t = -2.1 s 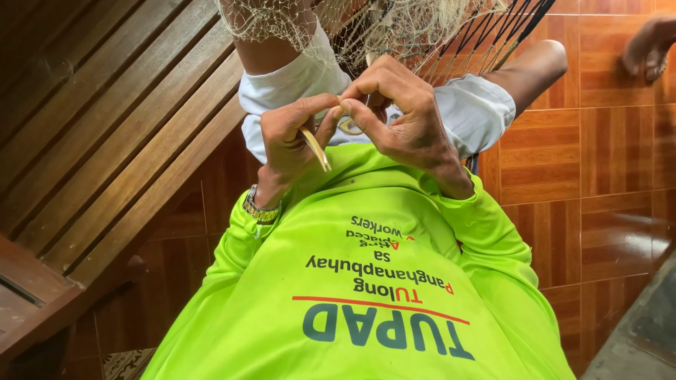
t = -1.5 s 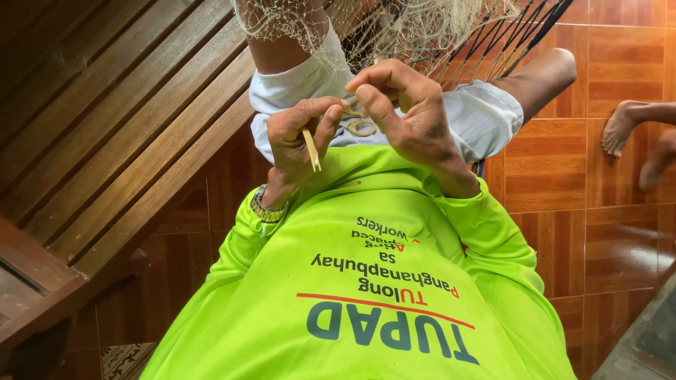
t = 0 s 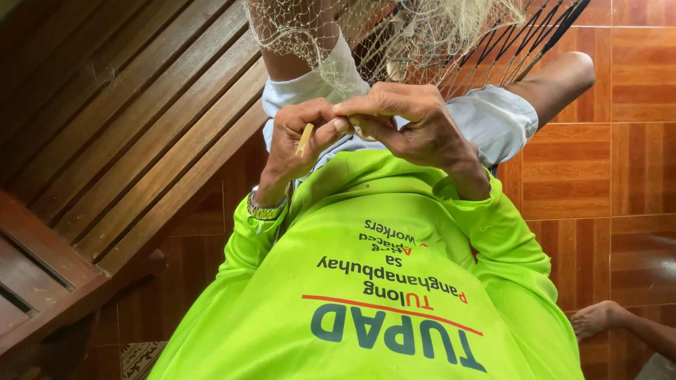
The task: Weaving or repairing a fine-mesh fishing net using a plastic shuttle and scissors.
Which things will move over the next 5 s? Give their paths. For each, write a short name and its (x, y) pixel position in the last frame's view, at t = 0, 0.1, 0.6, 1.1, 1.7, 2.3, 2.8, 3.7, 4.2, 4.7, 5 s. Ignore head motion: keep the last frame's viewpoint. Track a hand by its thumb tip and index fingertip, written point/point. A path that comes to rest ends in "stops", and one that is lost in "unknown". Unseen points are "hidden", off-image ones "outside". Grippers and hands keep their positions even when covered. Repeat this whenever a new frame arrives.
yellow plastic netting shuttle: (306, 136) (308, 139) (307, 144) (309, 145) (309, 145) (312, 146) (306, 143) (374, 121) (417, 134) (385, 125) (385, 107)
fine-mesh white fishing net: (354, 37) (355, 38) (358, 40) (359, 46) (359, 47) (358, 47) (367, 34) (367, 34) (367, 34) (372, 19) (369, 15)
left hand: (347, 120)/(345, 128) (349, 122)/(350, 131) (341, 122)/(349, 132) (342, 125)/(348, 136) (341, 125)/(345, 136) (343, 123)/(346, 134) (332, 118)/(329, 89) (382, 132)/(381, 109) (340, 98)/(326, 47) (329, 86)/(328, 99) (322, 90)/(335, 87)
right hand: (351, 117)/(336, 109) (354, 120)/(344, 113) (371, 109)/(364, 102) (353, 115)/(346, 105) (357, 118)/(360, 116) (351, 120)/(353, 115) (350, 88)/(355, 86) (374, 137)/(370, 97) (455, 66)/(431, 86) (387, 68)/(365, 78) (386, 39)/(367, 50)

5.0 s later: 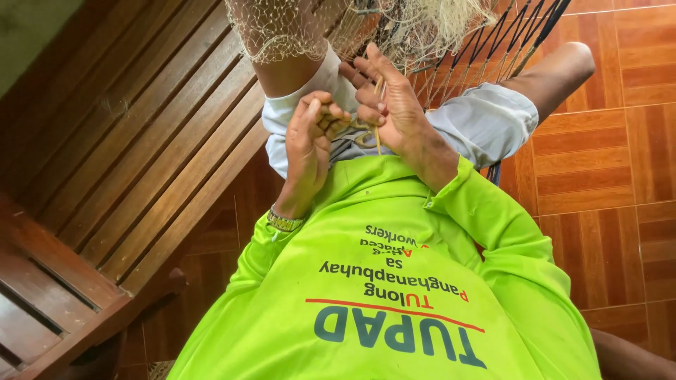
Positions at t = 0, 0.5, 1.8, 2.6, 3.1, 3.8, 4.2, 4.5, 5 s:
yellow plastic netting shuttle: (378, 114) (411, 129) (413, 147) (427, 136) (419, 138) (425, 103) (448, 98) (443, 83) (426, 83)
fine-mesh white fishing net: (354, 28) (354, 42) (351, 49) (353, 48) (353, 47) (345, 47) (343, 48) (348, 49) (348, 50)
left hand: (315, 104)/(327, 100) (293, 104)/(307, 53) (287, 90)/(297, 100) (312, 107)/(299, 119) (301, 99)/(297, 115) (295, 101)/(291, 116) (288, 99)/(285, 115) (278, 96)/(277, 113) (272, 95)/(270, 113)
right hand: (372, 50)/(356, 61) (398, 88)/(399, 93) (395, 112)/(395, 113) (389, 137)/(386, 130) (402, 128)/(381, 130) (471, 105)/(456, 95) (451, 109)/(445, 92) (457, 101)/(441, 90) (433, 108)/(428, 103)

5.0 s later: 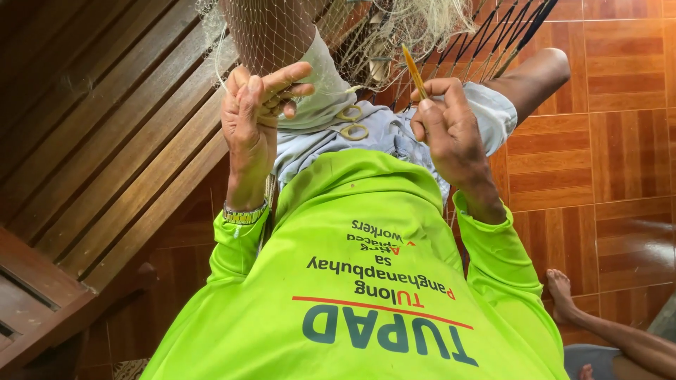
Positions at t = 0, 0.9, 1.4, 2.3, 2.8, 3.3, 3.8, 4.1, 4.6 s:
yellow plastic netting shuttle: (416, 77) (394, 94) (389, 106) (409, 95) (396, 98) (386, 109) (392, 102) (392, 106) (373, 118)
right hand: (422, 103)/(417, 98) (408, 101)/(407, 105) (389, 106)/(406, 118) (409, 116)/(400, 119) (402, 118)/(394, 124) (391, 125)/(393, 124) (395, 119)/(399, 111) (395, 120)/(400, 111) (386, 136)/(375, 137)

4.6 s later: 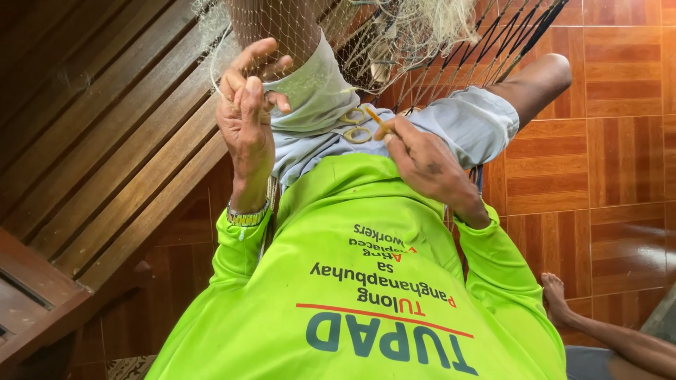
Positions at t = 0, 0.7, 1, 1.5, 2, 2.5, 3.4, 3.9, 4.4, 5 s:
yellow plastic netting shuttle: (378, 120) (386, 137) (390, 128) (373, 134) (470, 103) (392, 92) (380, 80) stops
fine-mesh white fishing net: (340, 39) (354, 36) (354, 36) (354, 36) (354, 36) (350, 15) (345, 19) (345, 19) (342, 12) (343, 9)
left hand: (253, 82)/(259, 101) (345, 132)/(335, 74) (368, 136)/(357, 126) (371, 121)/(333, 125) (314, 116)/(297, 89) (245, 16)/(244, 29) (289, 99)/(290, 104) (253, 73)/(267, 63) (269, 78)/(291, 98) (293, 94)/(286, 121)
right hand: (391, 139)/(380, 139) (389, 161)/(368, 169) (396, 149)/(375, 167) (383, 151)/(368, 174) (462, 110)/(448, 113) (357, 122)/(354, 120) (345, 102)/(340, 100) (337, 109)/(338, 110) (336, 109)/(337, 114) (338, 111)/(339, 116)

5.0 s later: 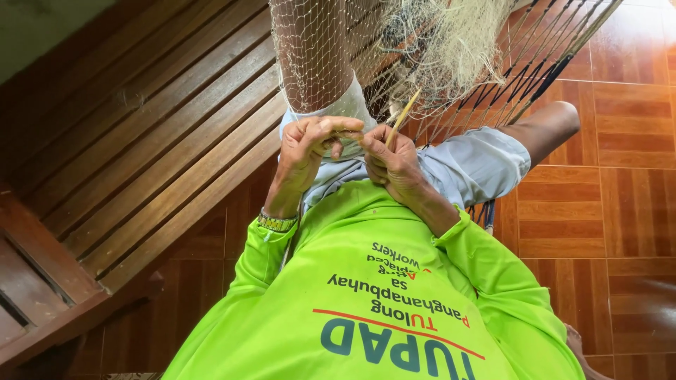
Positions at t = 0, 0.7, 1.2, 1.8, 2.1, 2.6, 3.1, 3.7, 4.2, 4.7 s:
yellow plastic netting shuttle: (402, 116) (410, 119) (437, 139) (412, 184) (383, 149) (358, 132) (339, 152) (330, 156) (345, 165) (371, 194)
fine-mesh white fishing net: (375, 55) (373, 68) (373, 81) (364, 82) (369, 84) stops
left hand: (325, 122)/(316, 145) (314, 113)/(348, 128) (297, 114)/(323, 133) (299, 117)/(322, 141) (304, 118)/(329, 143) (305, 122)/(331, 145) (313, 127)/(339, 144) (308, 125)/(336, 140) (313, 125)/(349, 151) (327, 142)/(313, 154)
right hand: (363, 139)/(363, 144) (373, 141)/(371, 142) (442, 150)/(426, 152) (401, 200)/(382, 180) (401, 147)/(397, 135) (377, 128)/(374, 124) (349, 154)/(346, 140) (335, 158)/(326, 147) (336, 178)/(332, 182) (373, 190)/(373, 186)

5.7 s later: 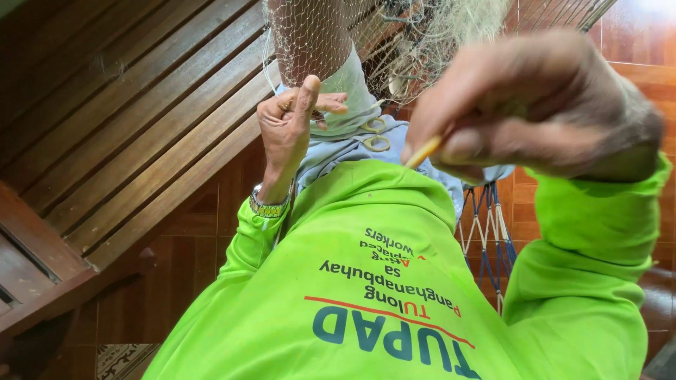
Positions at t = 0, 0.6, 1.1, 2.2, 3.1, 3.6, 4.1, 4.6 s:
yellow plastic netting shuttle: (431, 147) (353, 92) (348, 124) (426, 112) (376, 202) (509, 37) (504, 40) (500, 43)
left hand: (313, 88)/(331, 116) (319, 91)/(338, 121) (322, 93)/(336, 114) (320, 91)/(340, 120) (335, 108)/(306, 131) (334, 106)/(303, 131) (331, 106)/(316, 139) (329, 108)/(323, 139)
right hand: (449, 153)/(418, 141) (365, 92)/(368, 85) (343, 125)/(332, 90) (391, 140)/(367, 131) (363, 207)/(324, 181) (465, 48)/(432, 20) (476, 27)/(518, 58) (457, 72)/(420, 42)

